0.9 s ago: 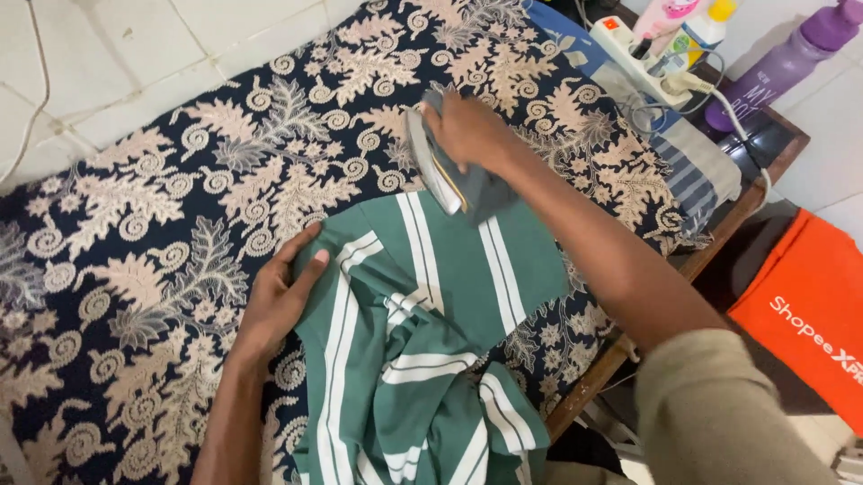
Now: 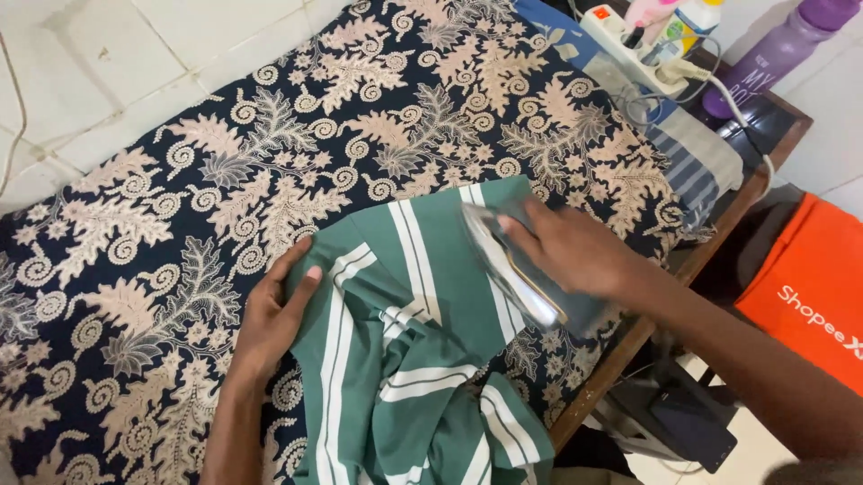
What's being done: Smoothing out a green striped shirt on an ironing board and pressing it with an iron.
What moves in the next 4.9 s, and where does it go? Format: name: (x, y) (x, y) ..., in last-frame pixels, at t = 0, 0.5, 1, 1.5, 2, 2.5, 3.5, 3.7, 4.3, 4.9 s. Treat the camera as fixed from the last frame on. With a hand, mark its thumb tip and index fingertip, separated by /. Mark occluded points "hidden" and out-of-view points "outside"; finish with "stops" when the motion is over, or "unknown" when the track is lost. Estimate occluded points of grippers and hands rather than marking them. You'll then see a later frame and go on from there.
grey and white clothes iron: (537, 269) (439, 157) (568, 287) (494, 150) (569, 280) (530, 202) (552, 273) (501, 210) (539, 286) (461, 207)
right hand: (503, 224)/(524, 218) (408, 103)/(427, 104) (554, 247)/(573, 245) (464, 98)/(491, 112) (550, 236)/(565, 227) (507, 146)/(530, 154) (531, 230)/(542, 227) (476, 165)/(496, 164) (512, 249)/(526, 246) (421, 164)/(450, 170)

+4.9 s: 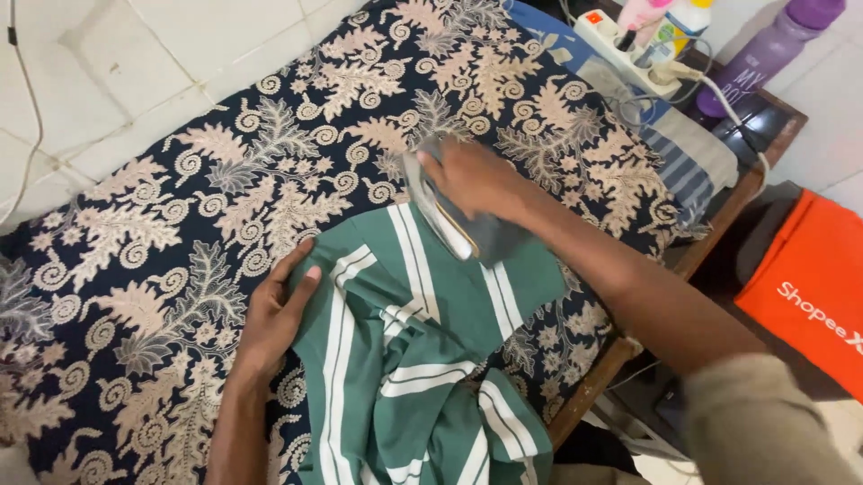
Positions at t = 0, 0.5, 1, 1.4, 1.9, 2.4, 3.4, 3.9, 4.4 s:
grey and white clothes iron: (458, 203) (458, 238) (488, 295) (375, 188) (453, 282) (409, 247) (507, 341) (389, 207) (468, 271)
right hand: (419, 161)/(447, 168) (421, 198)/(438, 193) (454, 268)/(473, 246) (327, 149)/(358, 152) (417, 261)/(434, 253) (373, 215)/(397, 207) (484, 317)/(501, 292) (347, 168)/(372, 167) (434, 238)/(452, 221)

